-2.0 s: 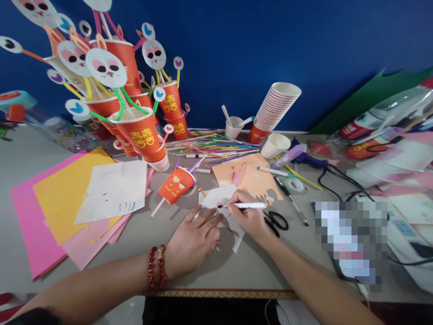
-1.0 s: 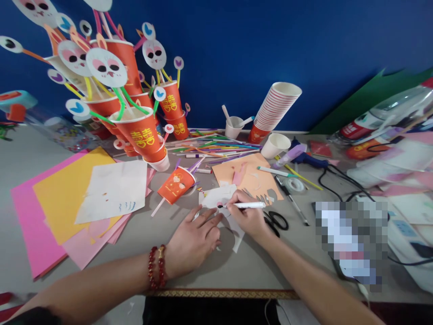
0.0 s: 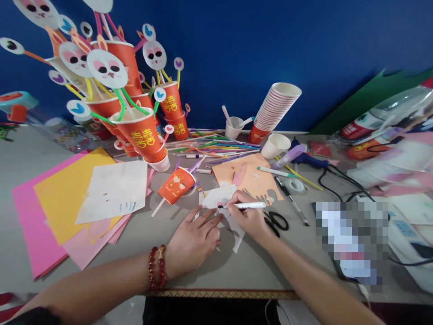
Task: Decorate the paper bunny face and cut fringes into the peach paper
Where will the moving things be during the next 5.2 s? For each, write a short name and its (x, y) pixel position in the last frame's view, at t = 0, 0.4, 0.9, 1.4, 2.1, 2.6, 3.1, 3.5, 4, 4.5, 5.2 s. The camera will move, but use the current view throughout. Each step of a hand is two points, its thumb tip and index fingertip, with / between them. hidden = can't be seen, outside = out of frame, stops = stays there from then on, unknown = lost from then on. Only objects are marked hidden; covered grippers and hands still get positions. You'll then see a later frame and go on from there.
white marker with black tip: (245, 205) (245, 205) (245, 205) (243, 206) (245, 205) (245, 206) (248, 205) (249, 203) (256, 201) (253, 204) (252, 201)
right hand: (230, 203)/(234, 210) (230, 203)/(234, 210) (229, 203)/(234, 210) (228, 205)/(232, 211) (230, 203)/(233, 210) (230, 204)/(233, 211) (231, 202)/(235, 210) (232, 199)/(234, 201) (238, 199)/(239, 202) (233, 203)/(237, 210) (234, 201)/(237, 205)

